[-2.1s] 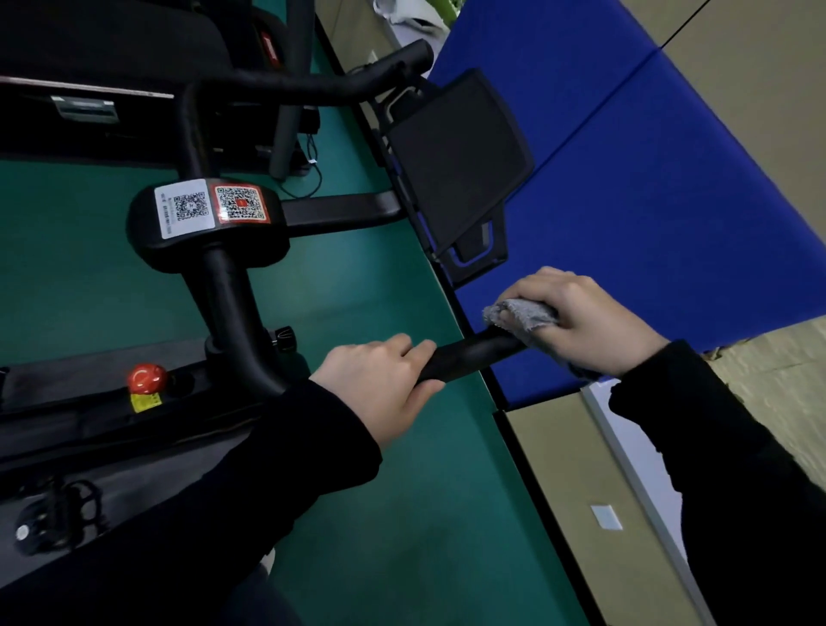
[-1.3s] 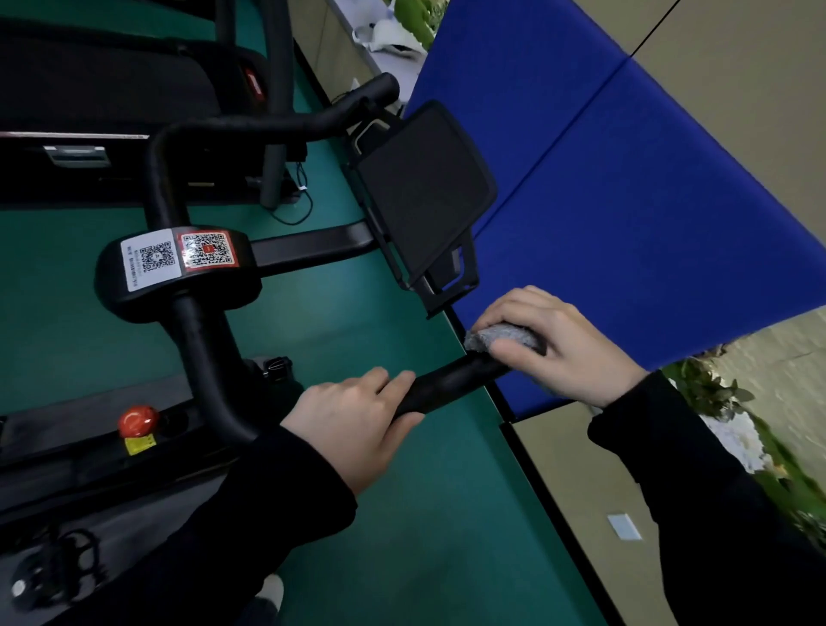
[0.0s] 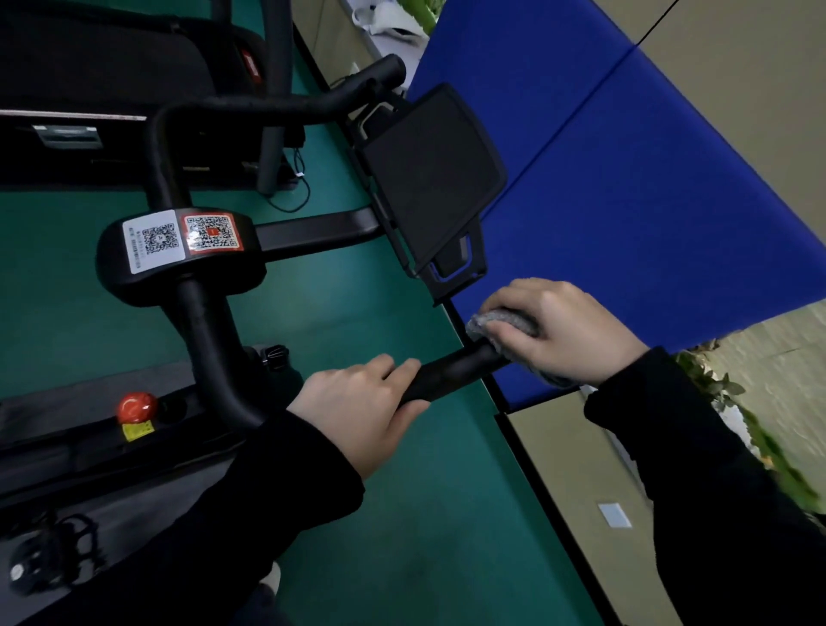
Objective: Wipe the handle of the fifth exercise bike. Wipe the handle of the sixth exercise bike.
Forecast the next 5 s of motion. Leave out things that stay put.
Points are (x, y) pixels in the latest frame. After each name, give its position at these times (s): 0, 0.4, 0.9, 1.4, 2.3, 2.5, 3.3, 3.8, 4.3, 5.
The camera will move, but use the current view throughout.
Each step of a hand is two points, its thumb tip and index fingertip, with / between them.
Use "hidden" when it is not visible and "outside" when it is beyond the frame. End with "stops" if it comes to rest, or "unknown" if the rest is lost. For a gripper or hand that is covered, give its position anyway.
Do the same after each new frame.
grey cleaning cloth: (506, 325) (544, 316) (508, 354) (465, 383) outside outside outside outside (690, 529) (684, 408)
left hand: (432, 394)/(425, 348) (426, 402)/(411, 363) (427, 392)/(407, 360) (416, 404)/(405, 364) (429, 452)/(453, 400) (465, 556)/(489, 503) outside (585, 581)/(583, 541) (571, 494)/(560, 459) (603, 403)/(584, 375)
right hand: (483, 319)/(479, 317) (545, 286)/(533, 293) (550, 341)/(552, 327) (502, 364)/(488, 355) outside outside outside outside (691, 512)/(695, 507) (683, 395)/(679, 388)

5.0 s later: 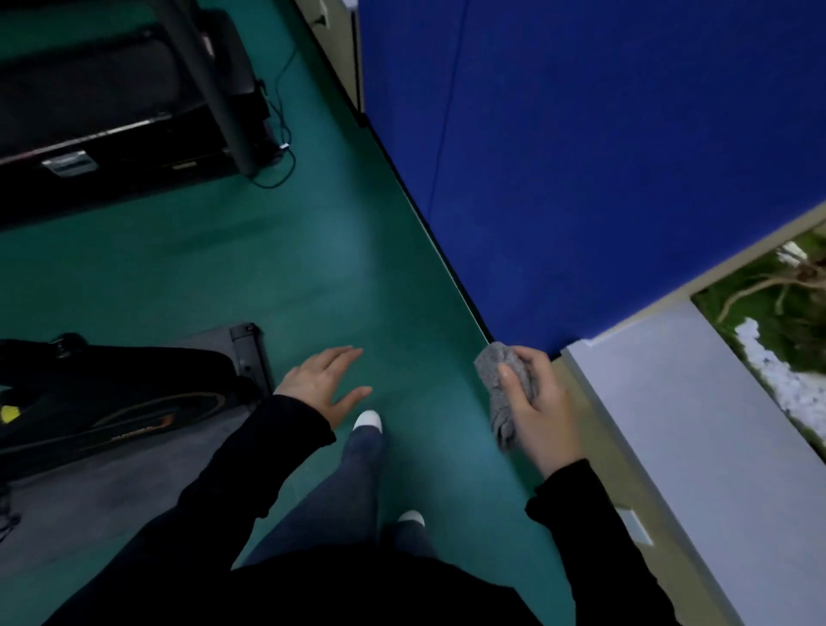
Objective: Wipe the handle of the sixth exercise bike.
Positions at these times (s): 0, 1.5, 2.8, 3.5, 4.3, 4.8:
grey cleaning cloth: (501, 387) (342, 56) outside outside outside outside
left hand: (367, 384)/(359, 342) (268, 135)/(239, 130) (63, 50)/(30, 61) outside outside outside
right hand: (499, 365)/(499, 354) (329, 41)/(328, 42) outside outside outside outside

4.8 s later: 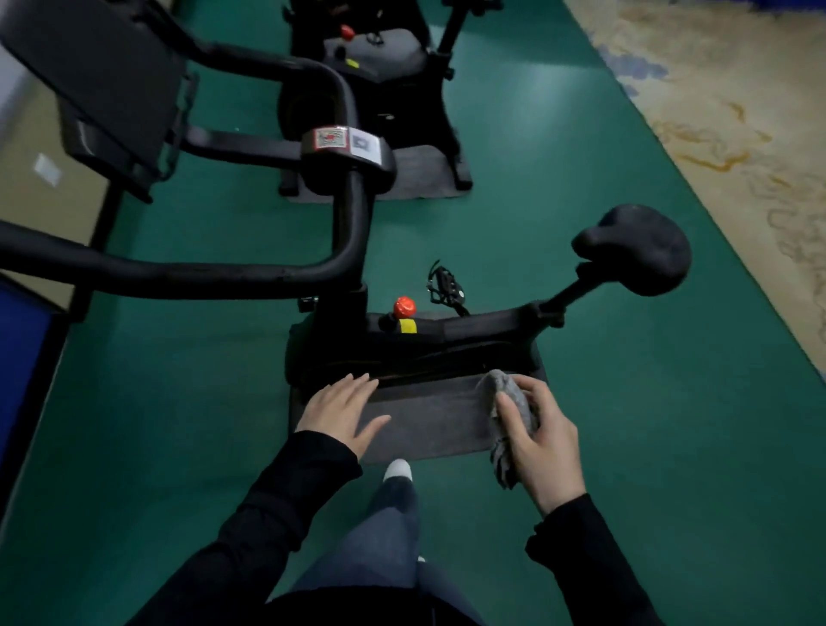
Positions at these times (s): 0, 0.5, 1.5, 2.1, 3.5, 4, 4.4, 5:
grey cleaning cloth: (507, 418) (480, 318) (329, 154) (17, 187) (97, 263) (115, 265) (81, 276) (98, 270)
left hand: (387, 406)/(375, 369) (340, 366)/(320, 343) (225, 353)/(169, 362) (55, 252)/outside (75, 284)/(10, 274) outside outside outside
right hand: (498, 402)/(502, 390) (474, 305)/(474, 297) (319, 137)/(290, 129) outside (59, 241)/(33, 231) (97, 259)/(79, 237) (50, 266)/(21, 227) (70, 253)/(61, 253)

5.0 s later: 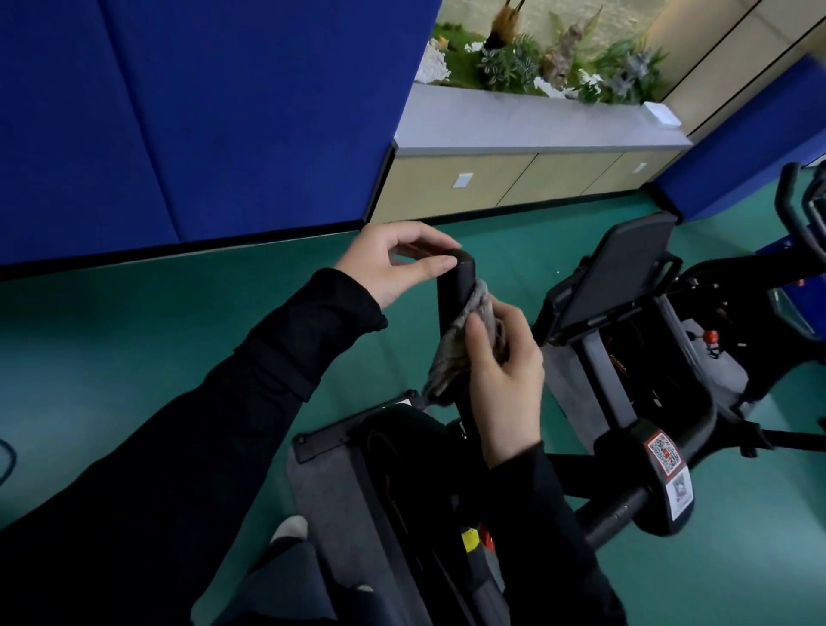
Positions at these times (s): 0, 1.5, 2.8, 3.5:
grey cleaning cloth: (462, 339) (476, 394) (486, 446) (489, 410)
left hand: (450, 260)/(458, 248) (482, 327)/(475, 322) (476, 329)/(471, 325) (490, 347)/(481, 349)
right hand: (469, 319)/(465, 311) (479, 352)/(477, 354) (493, 399)/(486, 399) (484, 395)/(498, 403)

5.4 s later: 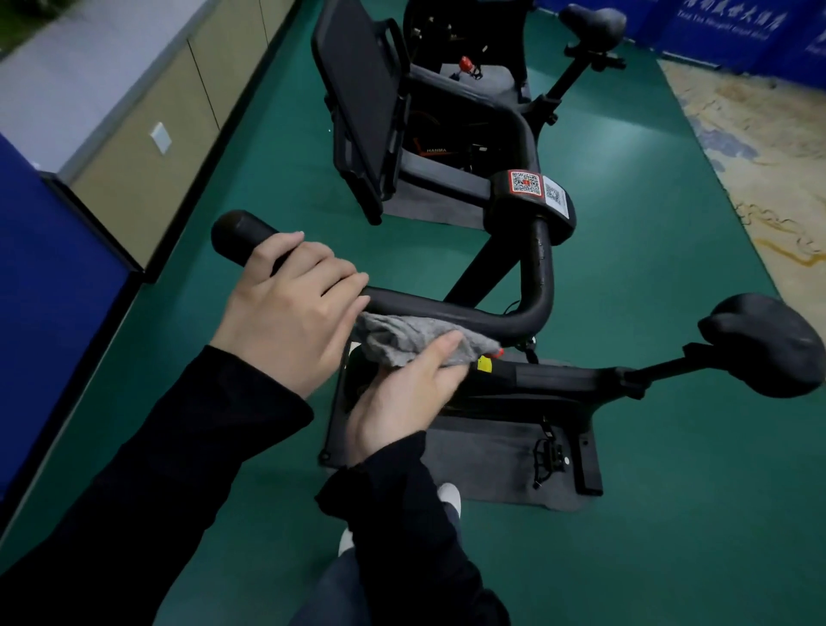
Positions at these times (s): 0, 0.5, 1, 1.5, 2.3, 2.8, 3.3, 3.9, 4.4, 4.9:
grey cleaning cloth: (416, 339) (412, 340) (442, 351) (483, 353) (511, 315) (500, 306) (503, 307) (508, 310) (529, 283) (546, 277)
left hand: (356, 282)/(353, 273) (351, 272)/(350, 276) (348, 271)/(348, 271) (424, 304)/(406, 287) (421, 304)/(405, 288) (422, 301)/(406, 286) (420, 300)/(404, 285) (423, 303)/(407, 289) (509, 309)/(484, 302) (513, 315)/(485, 309)
right hand: (453, 336)/(458, 338) (455, 334)/(451, 342) (481, 333)/(465, 328) (527, 333)/(533, 331) (506, 318)/(498, 300) (488, 306)/(487, 299) (488, 301)/(480, 299) (500, 312)/(486, 308) (541, 290)/(532, 265) (557, 296)/(565, 267)

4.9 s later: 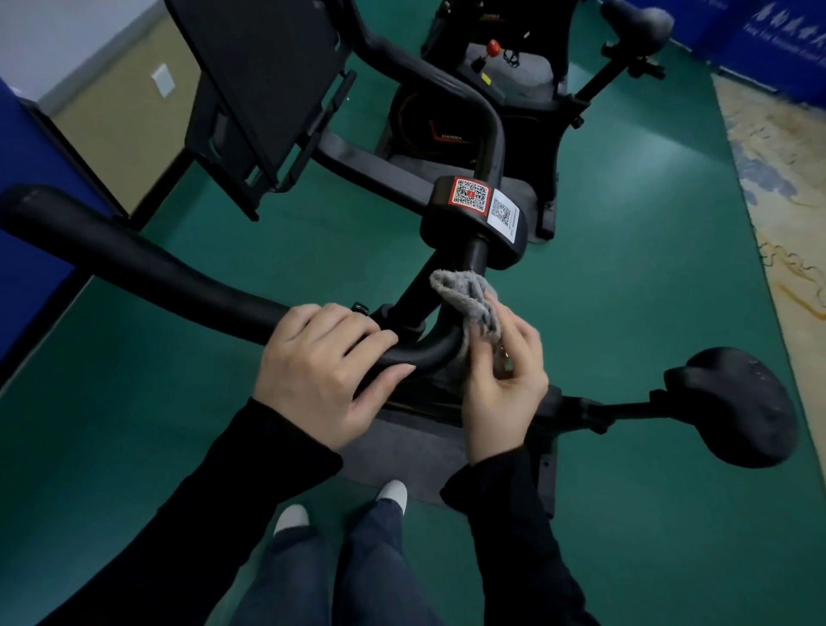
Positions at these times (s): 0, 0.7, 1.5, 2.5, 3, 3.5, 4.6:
grey cleaning cloth: (470, 306) (480, 312) (479, 267) (436, 288) (487, 270) (486, 282) (477, 324)
right hand: (477, 330)/(492, 298) (479, 323)/(493, 296) (477, 269)/(483, 243) (431, 287)/(424, 283) (487, 291)/(493, 263) (473, 296)/(488, 269) (475, 332)/(476, 315)

